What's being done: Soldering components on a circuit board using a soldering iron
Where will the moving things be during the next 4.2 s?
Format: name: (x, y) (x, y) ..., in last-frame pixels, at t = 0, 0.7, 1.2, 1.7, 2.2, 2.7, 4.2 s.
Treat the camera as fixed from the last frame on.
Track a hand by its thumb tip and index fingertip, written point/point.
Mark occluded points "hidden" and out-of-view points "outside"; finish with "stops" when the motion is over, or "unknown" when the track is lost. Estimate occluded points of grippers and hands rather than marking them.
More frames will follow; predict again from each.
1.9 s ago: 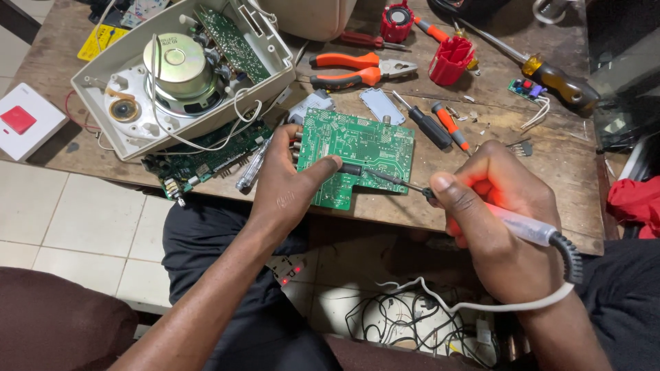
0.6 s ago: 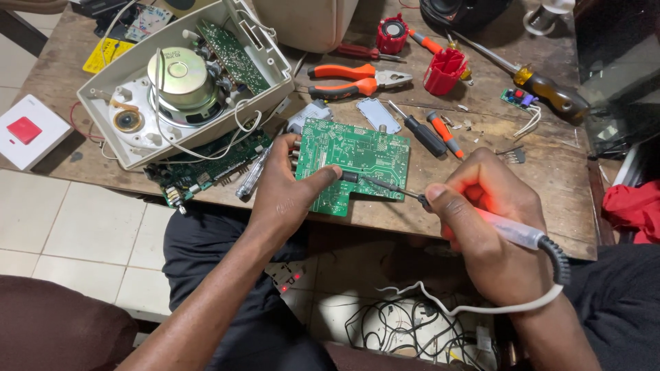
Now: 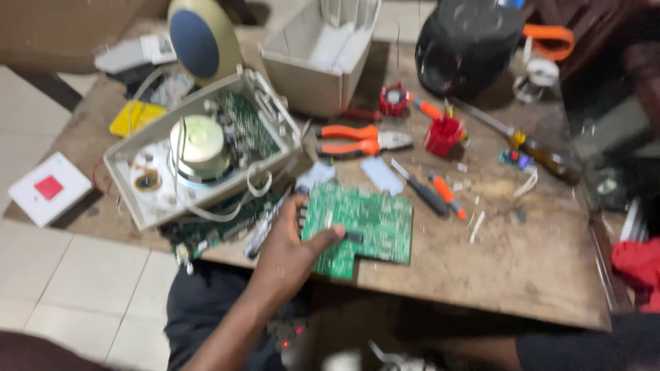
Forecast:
soldering iron with red light: hidden hidden (530, 263) (477, 263) (473, 269) (552, 241) (528, 233)
left hand: (338, 229)/(315, 206) (334, 217)/(313, 198) (329, 220)/(314, 200) (332, 221)/(313, 199) (336, 224)/(313, 199) (336, 223)/(313, 200) (352, 232)/(323, 208)
right hand: (606, 319)/(610, 293) outside (484, 246)/(493, 252) (436, 248)/(449, 257) (434, 262)/(446, 261) (525, 221)/(541, 213) (488, 219)/(500, 212)

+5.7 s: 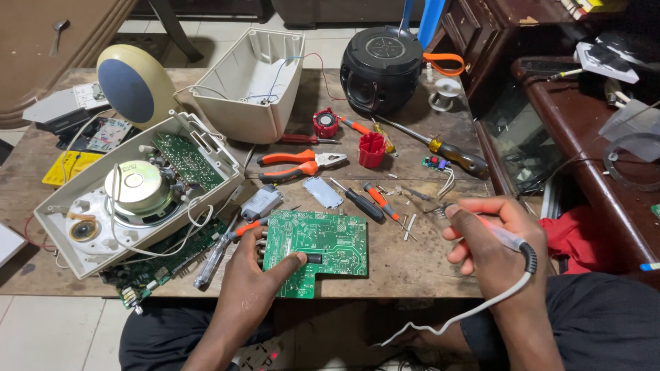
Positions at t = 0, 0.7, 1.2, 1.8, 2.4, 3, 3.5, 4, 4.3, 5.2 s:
green L-shaped circuit board: (316, 248) (312, 244) (303, 240) stops
soldering iron with red light: (480, 223) (483, 227) (506, 233) (545, 227) (560, 225) (558, 226) (558, 226) (559, 227) (558, 226) (507, 226)
left hand: (300, 254)/(274, 233) (297, 251)/(272, 231) (290, 249)/(258, 228) (292, 251)/(259, 227) (293, 251)/(259, 227) (293, 251)/(265, 229) stops
right hand: (452, 209)/(458, 208) (456, 207)/(459, 218) (486, 212)/(483, 224) (528, 205)/(525, 219) (545, 198)/(543, 211) (541, 202)/(539, 214) (541, 204)/(539, 214) (545, 208)/(543, 216) (546, 206)/(546, 215) (479, 202)/(482, 209)

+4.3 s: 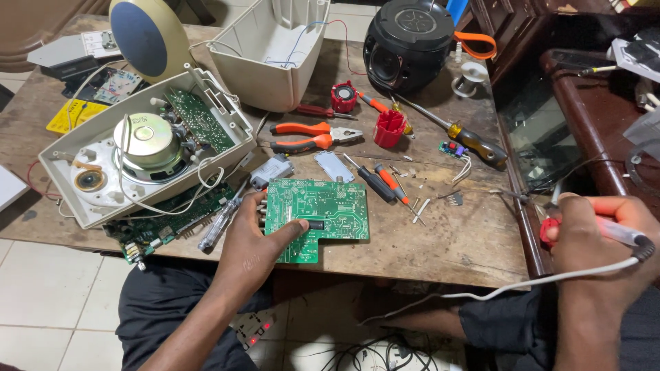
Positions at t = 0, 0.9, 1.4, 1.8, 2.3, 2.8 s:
green L-shaped circuit board: (316, 216) (316, 216) (318, 214) (322, 219) (268, 211) (340, 254)
soldering iron with red light: (580, 220) (528, 214) (475, 226) (466, 225) (489, 218) (467, 215)
left hand: (302, 221)/(278, 198) (303, 221)/(278, 198) (302, 219)/(275, 194) (306, 224)/(275, 193) (254, 208)/(226, 175) (326, 257)/(310, 219)
right hand: (570, 198)/(568, 207) (502, 187)/(503, 195) (442, 229)/(449, 208) (439, 222)/(440, 211) (460, 210)/(462, 203) (438, 209)/(443, 200)

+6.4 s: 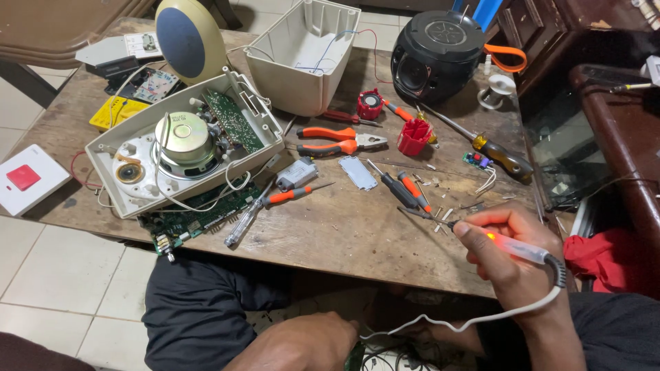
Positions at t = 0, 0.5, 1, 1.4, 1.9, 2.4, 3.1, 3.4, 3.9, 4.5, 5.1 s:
green L-shaped circuit board: hidden hidden hidden (338, 332) (316, 265) (332, 224) (329, 222) (324, 216) (326, 223) stops
soldering iron with red light: (490, 236) (488, 236) (490, 239) (536, 237) (519, 231) (502, 238) (455, 265) (448, 266) (445, 266) (444, 272) (448, 270)
right hand: (462, 227)/(466, 226) (459, 228)/(465, 226) (460, 230)/(466, 228) (500, 230)/(498, 228) (490, 211)/(495, 221) (485, 220)/(478, 217) (422, 265)/(425, 253) (415, 268)/(420, 256) (412, 267)/(418, 254) (413, 270)/(417, 265) (421, 278)/(422, 260)

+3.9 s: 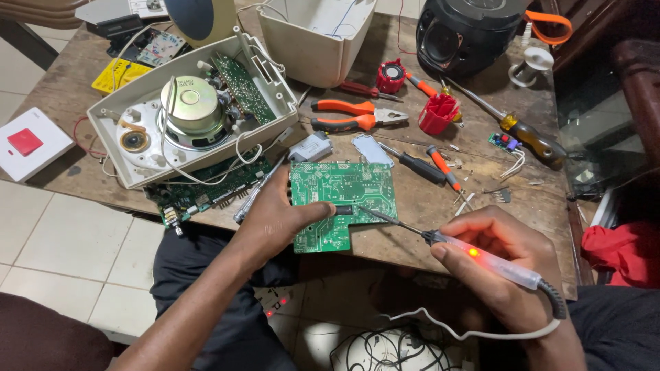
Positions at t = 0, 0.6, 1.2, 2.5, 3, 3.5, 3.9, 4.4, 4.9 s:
soldering iron with red light: (472, 251) (471, 258) (474, 256) (495, 233) (484, 242) (481, 244) (476, 254) stops
right hand: (436, 251)/(442, 238) (437, 255)/(441, 250) (444, 263)/(445, 244) (465, 238)/(463, 220) (448, 245)/(451, 231) (447, 253)/(449, 234) (447, 265)/(445, 242) (449, 257)/(448, 237) (444, 256)/(445, 239)

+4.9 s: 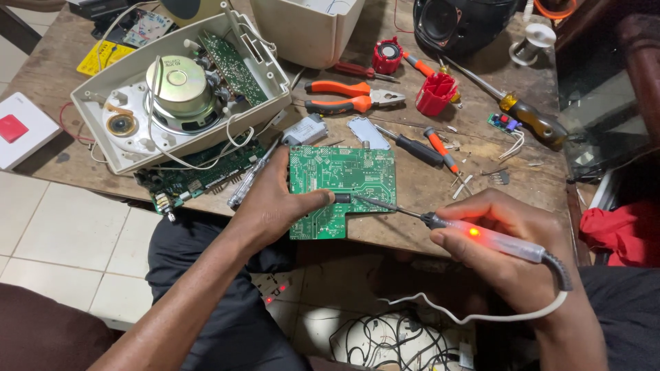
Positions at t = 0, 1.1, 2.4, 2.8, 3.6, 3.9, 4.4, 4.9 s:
soldering iron with red light: (473, 232) (470, 236) (478, 233) (478, 237) (474, 245) (460, 251) (459, 254) (455, 258)
left hand: (328, 194)/(313, 159) (336, 194)/(317, 141) (334, 191)/(314, 142) (329, 191)/(318, 146) (327, 189)/(320, 150) (329, 189)/(319, 152) (328, 188)/(317, 156) (329, 187)/(316, 148)
right hand: (440, 237)/(442, 220) (435, 239)/(438, 227) (440, 233)/(447, 222) (440, 239)/(445, 227) (434, 249)/(440, 237) (424, 254)/(429, 243) (424, 260)/(429, 247) (422, 263)/(424, 248)

